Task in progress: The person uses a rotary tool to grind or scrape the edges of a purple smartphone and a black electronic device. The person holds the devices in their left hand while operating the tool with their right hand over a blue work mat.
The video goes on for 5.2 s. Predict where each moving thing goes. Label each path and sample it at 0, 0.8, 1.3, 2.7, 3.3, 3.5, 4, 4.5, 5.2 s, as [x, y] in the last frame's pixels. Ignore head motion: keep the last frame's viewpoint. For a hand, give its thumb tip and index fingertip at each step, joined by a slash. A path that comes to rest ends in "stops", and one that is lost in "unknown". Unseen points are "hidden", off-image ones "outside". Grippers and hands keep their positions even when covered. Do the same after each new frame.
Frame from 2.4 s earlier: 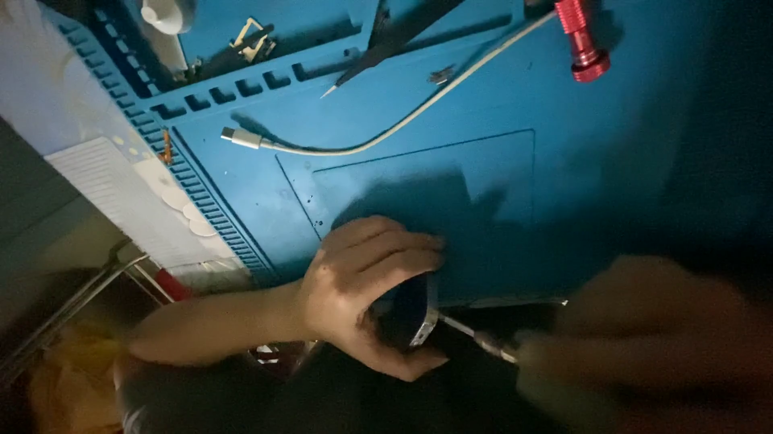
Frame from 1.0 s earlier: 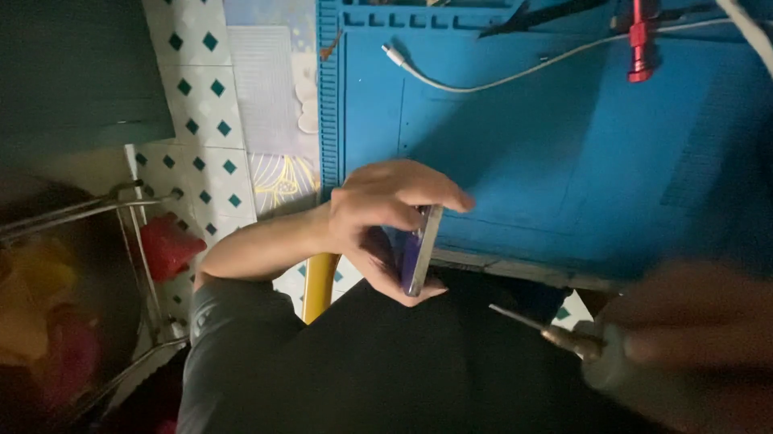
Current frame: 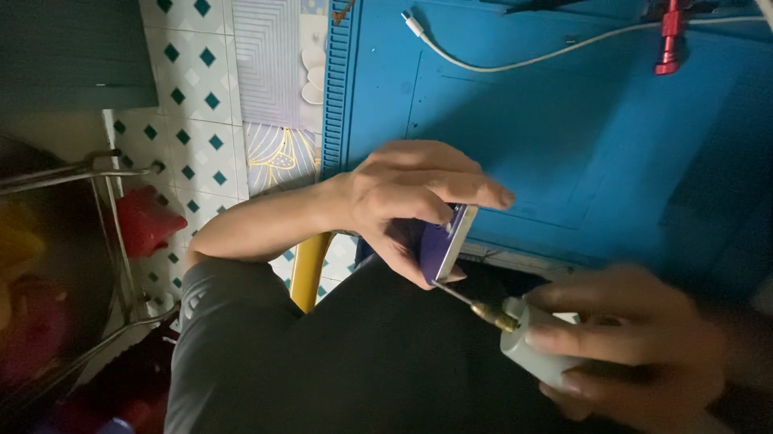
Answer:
purple smartphone housing: [444, 245] [445, 243] [446, 243] [531, 189] [536, 179] stops
gray rotary tool: [568, 356] [572, 357] [575, 354] [703, 332] [678, 318] [677, 323] [680, 322] [678, 321] [686, 320]
left hand: [450, 289]/[442, 227] [447, 291]/[440, 220] [447, 291]/[443, 220] [520, 243]/[610, 139] [524, 238]/[612, 133] [529, 240]/[614, 134] [527, 238]/[614, 131] [530, 239]/[613, 129] [535, 236]/[614, 128]
right hand: [554, 395]/[560, 371] [564, 403]/[565, 374] [564, 408]/[571, 387] [664, 315]/[674, 258] [673, 324]/[655, 276] [669, 327]/[650, 273] [664, 313]/[644, 269] [659, 315]/[648, 273] [666, 313]/[649, 270]

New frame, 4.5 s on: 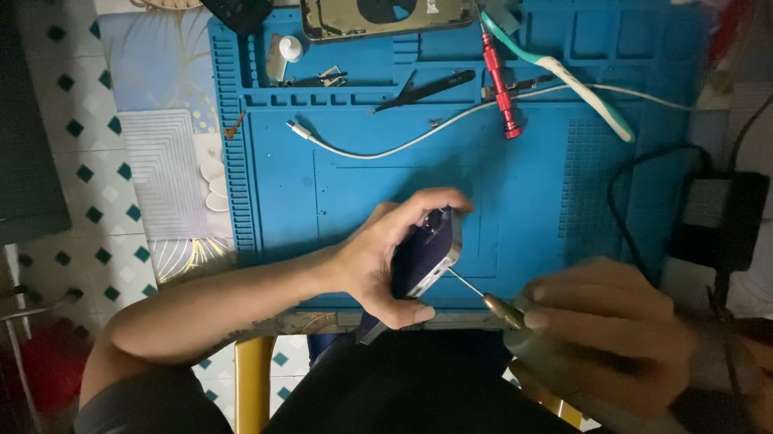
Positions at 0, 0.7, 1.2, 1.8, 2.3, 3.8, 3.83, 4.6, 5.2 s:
purple smartphone housing: [422, 260] [422, 260] [421, 259] [421, 264] [420, 262] [423, 261] [424, 261] [423, 293] [426, 289]
gray rotary tool: [575, 364] [579, 362] [580, 361] [584, 358] [586, 358] [577, 364] [577, 364] [575, 387] [578, 394]
left hand: [428, 318]/[466, 208] [430, 315]/[467, 207] [431, 314]/[469, 206] [428, 320]/[468, 208] [426, 319]/[468, 208] [432, 317]/[470, 208] [433, 317]/[471, 208] [421, 355]/[469, 249] [421, 352]/[470, 247]
right hand: [562, 360]/[537, 324] [565, 357]/[537, 321] [566, 355]/[538, 317] [570, 346]/[548, 311] [575, 349]/[550, 312] [547, 354]/[541, 330] [528, 356]/[540, 342] [578, 404]/[548, 363] [574, 414]/[541, 369]

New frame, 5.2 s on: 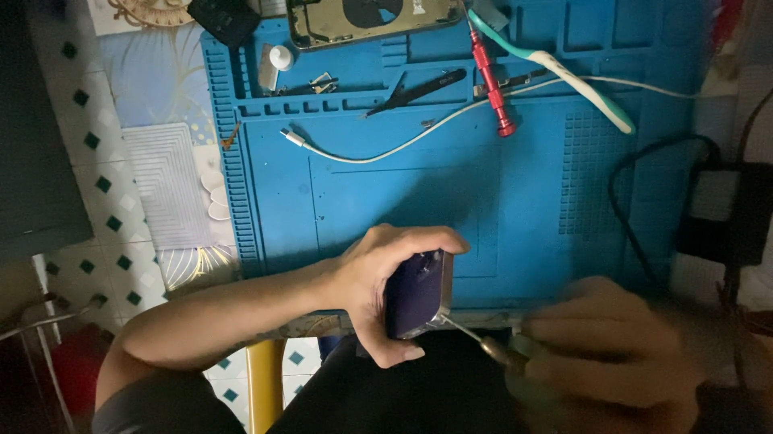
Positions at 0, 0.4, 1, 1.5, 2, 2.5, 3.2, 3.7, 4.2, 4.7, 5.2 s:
right hand: [570, 416]/[536, 371] [573, 420]/[533, 377] [560, 411]/[541, 369] [577, 420]/[544, 371] [557, 416]/[541, 385] [566, 404]/[543, 372] [562, 406]/[532, 367] [555, 409]/[541, 383] [560, 403]/[541, 369] [568, 400]/[543, 367] [555, 406]/[544, 369]

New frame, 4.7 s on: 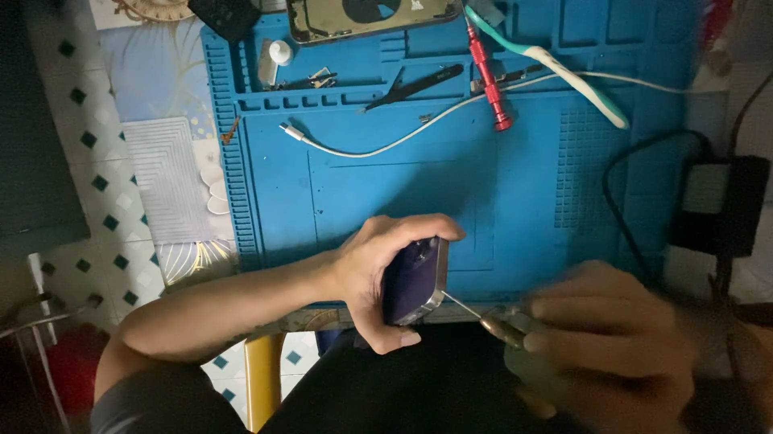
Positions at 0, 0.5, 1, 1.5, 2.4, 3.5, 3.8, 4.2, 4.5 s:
right hand: [565, 386]/[540, 353] [552, 393]/[541, 355] [552, 390]/[530, 351] [552, 387]/[531, 350] [543, 383]/[546, 365] [559, 386]/[541, 360] [527, 387]/[543, 378] [523, 392]/[531, 376] [552, 393]/[547, 378]

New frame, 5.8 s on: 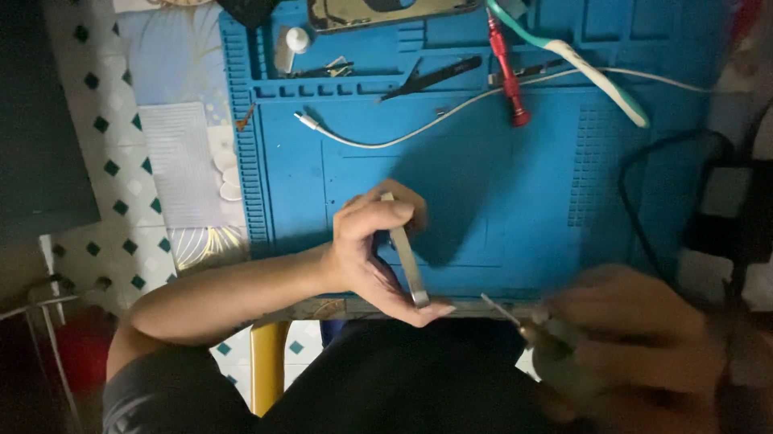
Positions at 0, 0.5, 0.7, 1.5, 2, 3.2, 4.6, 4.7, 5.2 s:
purple smartphone housing: [402, 253] [410, 276] [411, 275] [412, 275] [413, 276] [413, 207] [370, 296] [387, 287] [400, 281]
gray rotary tool: [586, 383] [543, 395] [545, 396] [545, 398] [544, 395] [645, 250] [567, 199] [547, 210] [645, 165]
left hand: [446, 308]/[409, 220] [445, 307]/[423, 255] [446, 310]/[425, 254] [449, 308]/[428, 252] [450, 309]/[426, 255] [398, 203]/[414, 207] [391, 300]/[404, 237] [403, 345]/[390, 287] [383, 349]/[403, 288]
right hand: [575, 385]/[539, 370] [518, 407]/[525, 396] [512, 394]/[525, 408] [502, 399]/[522, 423] [502, 389]/[528, 419] [575, 187]/[650, 192] [492, 166]/[544, 133] [479, 176]/[528, 148] [546, 157]/[592, 111]

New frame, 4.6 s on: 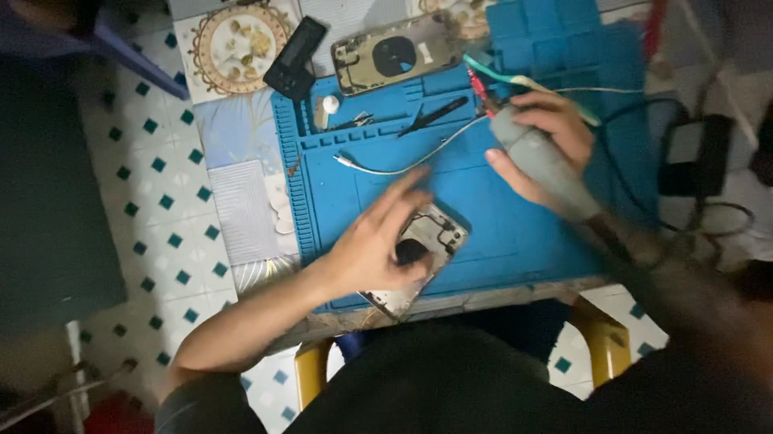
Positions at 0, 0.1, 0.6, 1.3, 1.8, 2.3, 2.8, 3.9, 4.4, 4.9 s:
purple smartphone housing: [414, 259] [426, 253] [432, 258] [395, 230] [391, 235] [389, 231] [389, 232] [388, 232] [424, 236] [417, 237]
gray rotary tool: [541, 163] [529, 172] [585, 131] [596, 221] [551, 253] [533, 245] [535, 259] [536, 253] [603, 121] [569, 87]
left hand: [430, 263]/[434, 208] [445, 297]/[428, 253] [426, 322]/[435, 262] [442, 235]/[426, 225] [439, 237]/[420, 237] [438, 233]/[415, 239] [431, 232]/[416, 240] [436, 233]/[415, 241] [441, 240]/[436, 218] [444, 226]/[440, 183]
right hand: [485, 152]/[515, 122] [478, 159]/[507, 132] [520, 137]/[543, 104] [570, 236]/[569, 198] [548, 259]/[515, 236] [534, 259]/[501, 234] [538, 273]/[504, 245] [537, 269]/[503, 241] [601, 115]/[547, 121] [552, 124]/[567, 81]

